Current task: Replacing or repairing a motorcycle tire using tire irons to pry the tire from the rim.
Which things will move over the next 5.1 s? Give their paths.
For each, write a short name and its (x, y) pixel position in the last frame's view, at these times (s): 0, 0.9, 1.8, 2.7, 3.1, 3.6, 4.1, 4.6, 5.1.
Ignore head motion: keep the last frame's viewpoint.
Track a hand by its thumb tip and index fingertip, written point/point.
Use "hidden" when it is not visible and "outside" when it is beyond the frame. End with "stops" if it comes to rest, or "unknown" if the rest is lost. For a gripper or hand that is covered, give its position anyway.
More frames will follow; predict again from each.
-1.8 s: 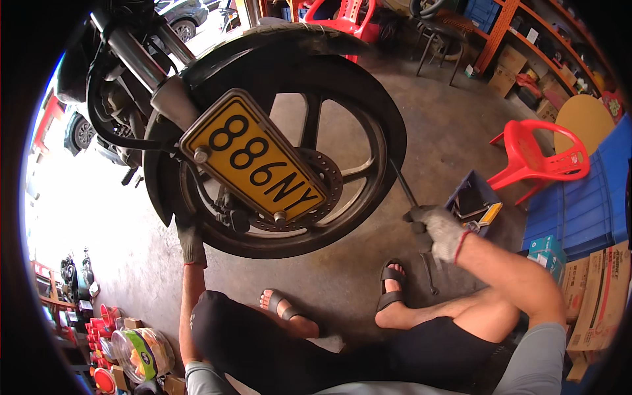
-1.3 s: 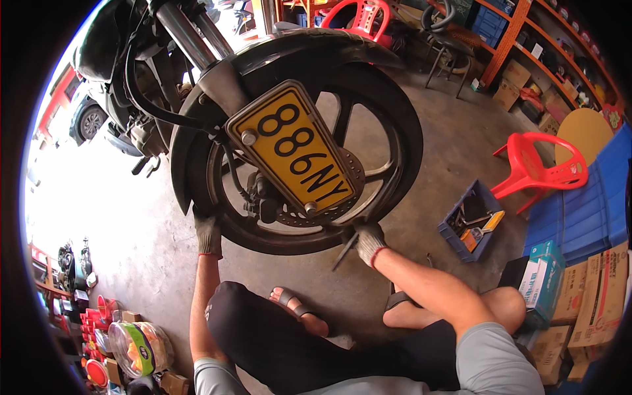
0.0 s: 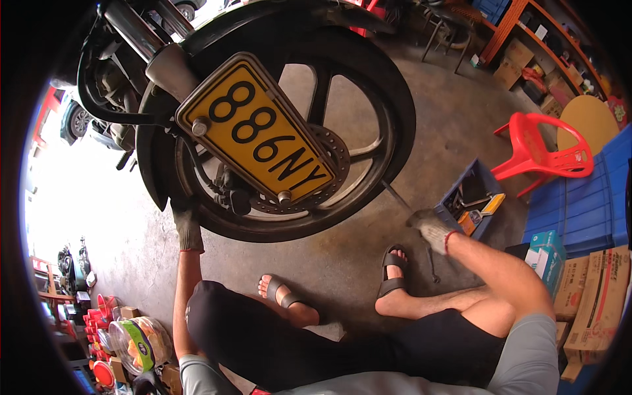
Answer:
long steel tire iron: (413, 213) (315, 236) (389, 220) (462, 159) (466, 146) (409, 208) (373, 215) (438, 191) (440, 186)
left hand: (194, 197)/(180, 186) (207, 199)/(193, 191) (204, 192)/(186, 183) (229, 223)/(216, 217) (209, 207)/(186, 200) (209, 205)/(189, 200) (210, 208)/(188, 201) (207, 206)/(186, 202) (216, 201)/(194, 194)
right hand: (411, 225)/(408, 224) (335, 207)/(331, 205) (381, 220)/(382, 223) (469, 168)/(473, 167) (460, 146)/(462, 145) (399, 191)/(396, 195) (370, 195)/(371, 199) (439, 194)/(442, 194) (433, 187)/(434, 187)

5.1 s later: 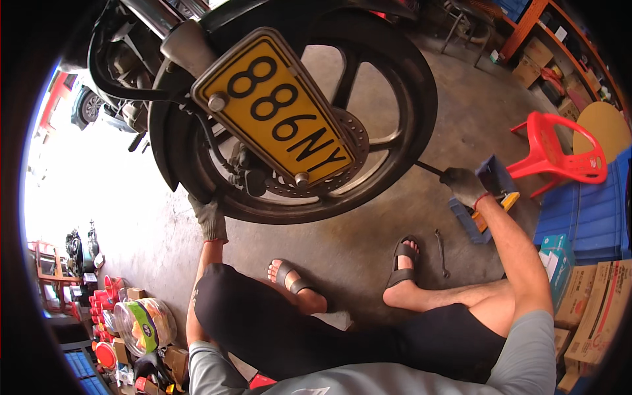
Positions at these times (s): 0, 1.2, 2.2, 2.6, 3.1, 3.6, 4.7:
long steel tire iron: (450, 178) (398, 199) (460, 168) (464, 158) (478, 143) (478, 135) (400, 202)
left hand: (220, 187)/(198, 180) (232, 204)/(215, 196) (227, 206)/(209, 201) (210, 192)/(185, 189) (215, 188)/(189, 187) stops
right hand: (443, 179)/(444, 179) (395, 181)/(394, 181) (458, 176)/(458, 173) (461, 162)/(462, 160) (467, 142)/(466, 142) (463, 137)/(464, 135) (392, 193)/(389, 196)

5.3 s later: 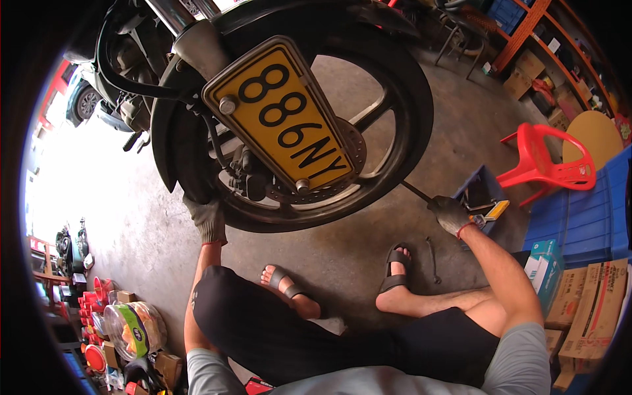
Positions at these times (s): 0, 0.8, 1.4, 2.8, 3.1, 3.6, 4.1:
long steel tire iron: (434, 204) (409, 231) (328, 232) (450, 203) (455, 190) (457, 173) (449, 179)
left hand: (218, 188)/(190, 187) (220, 187)/(194, 185) (220, 189)/(195, 183) (217, 179)/(187, 176) (233, 200)/(210, 196) (216, 184)/(192, 179) (215, 183)/(191, 185)
right hand: (431, 206)/(433, 208) (400, 218)/(394, 226) (338, 206)/(336, 205) (453, 213)/(455, 210) (458, 202)/(461, 197) (452, 174)/(454, 173) (444, 190)/(443, 186)

